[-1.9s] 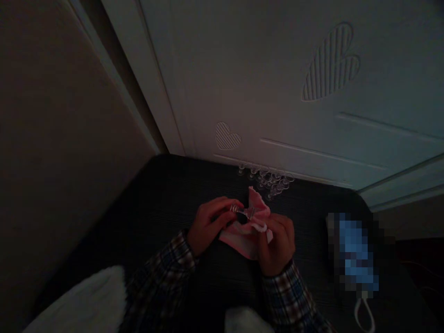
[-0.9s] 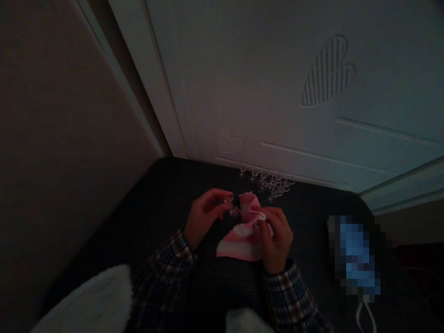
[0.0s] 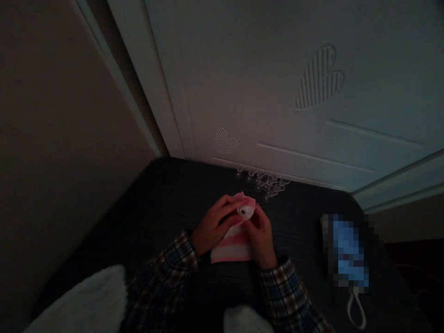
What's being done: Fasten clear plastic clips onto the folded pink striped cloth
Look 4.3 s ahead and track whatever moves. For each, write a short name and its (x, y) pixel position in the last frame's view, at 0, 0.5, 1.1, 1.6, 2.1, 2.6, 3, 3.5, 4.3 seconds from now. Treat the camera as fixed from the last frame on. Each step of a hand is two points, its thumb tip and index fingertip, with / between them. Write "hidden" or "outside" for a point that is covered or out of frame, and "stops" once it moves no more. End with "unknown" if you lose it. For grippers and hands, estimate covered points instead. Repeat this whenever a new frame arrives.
pink and white striped cloth: (235, 233) (236, 229) (248, 224) (238, 231) (240, 226) (242, 227) (246, 226) (246, 224) (243, 231)
left hand: (240, 217)/(250, 201) (239, 221)/(251, 199) (236, 215)/(238, 203) (238, 215)/(241, 204) (237, 214)/(239, 206) (237, 212)/(238, 206) (239, 217)/(241, 199) (240, 216)/(239, 203) (240, 219)/(241, 206)
right hand: (241, 218)/(241, 205) (237, 219)/(238, 203) (261, 210)/(257, 204) (248, 211)/(245, 199) (261, 210)/(251, 202) (253, 212)/(252, 200) (259, 209)/(258, 205) (262, 207)/(255, 203) (259, 207)/(249, 212)

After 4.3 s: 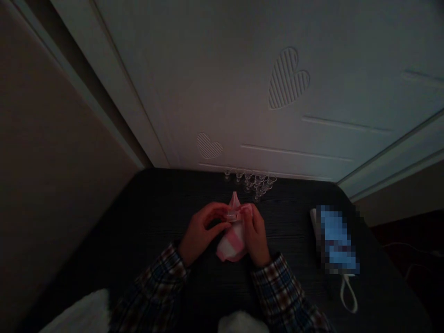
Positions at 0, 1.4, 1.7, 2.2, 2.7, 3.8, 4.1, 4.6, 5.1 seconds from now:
pink and white striped cloth: (234, 235) (237, 241) (236, 238) (237, 245) (234, 244) (222, 233) (221, 232) (229, 239) (225, 233)
clear plastic clip: (233, 216) (227, 214) (223, 206) (226, 208) (221, 208) (220, 210) (220, 211) hidden hidden
left hand: (231, 223)/(230, 210) (227, 217)/(227, 200) (221, 210)/(220, 199) (222, 212)/(224, 202) (222, 211)/(223, 199) (224, 214)/(223, 205) (224, 214)/(224, 207) (232, 223)/(236, 216) (230, 221)/(229, 211)
right hand: (248, 209)/(239, 215) (249, 206)/(238, 214) (244, 213)/(241, 206) (242, 223)/(241, 220) (237, 219)/(233, 213) (238, 214)/(232, 211) (234, 217)/(233, 212) (240, 213)/(242, 214) (236, 218)/(236, 213)

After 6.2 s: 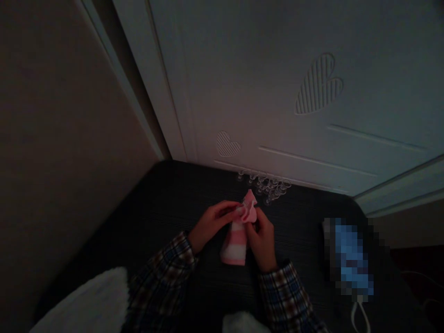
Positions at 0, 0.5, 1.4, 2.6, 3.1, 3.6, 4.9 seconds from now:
pink and white striped cloth: (238, 231) (243, 230) (240, 233) (233, 239) (231, 237) (231, 237) (236, 237)
right hand: (246, 221)/(244, 217) (256, 212)/(261, 205) (259, 212)/(259, 210) (256, 214)/(255, 216) (247, 218)/(244, 214) (247, 218)/(245, 215) (252, 215)/(250, 215)

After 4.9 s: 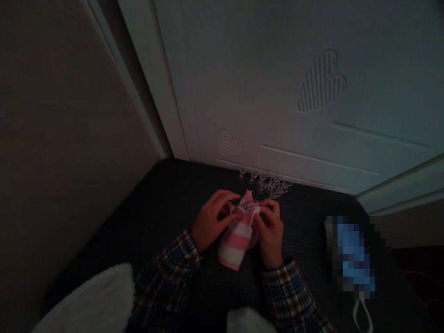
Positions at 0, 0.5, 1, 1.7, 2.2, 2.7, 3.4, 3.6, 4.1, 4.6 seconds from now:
left hand: (239, 216)/(240, 203) (235, 212)/(235, 201) (237, 212)/(235, 195) (235, 208)/(237, 202) (238, 213)/(238, 209) (239, 214)/(238, 202) (239, 211)/(239, 203) (237, 211)/(238, 209) (237, 210)/(237, 203) (232, 204)/(234, 211)

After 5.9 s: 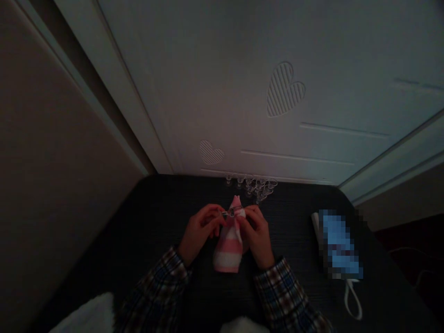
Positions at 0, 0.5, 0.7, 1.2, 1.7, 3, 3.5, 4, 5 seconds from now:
left hand: (224, 217)/(224, 213) (226, 220)/(229, 208) (227, 221)/(230, 208) (226, 219)/(225, 211) (227, 221)/(225, 211) (225, 218)/(223, 209) (225, 219)/(222, 201) (226, 221)/(228, 209) (229, 225)/(225, 223)

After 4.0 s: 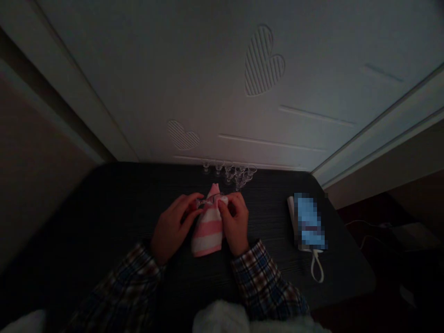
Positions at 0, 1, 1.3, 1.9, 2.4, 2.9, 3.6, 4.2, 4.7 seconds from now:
left hand: (200, 212)/(204, 200) (204, 216)/(200, 215) (199, 211)/(200, 197) (194, 207)/(198, 205) (199, 214)/(203, 202) (199, 214)/(203, 204) (202, 216)/(202, 201) (194, 208)/(201, 201) (204, 213)/(205, 203)

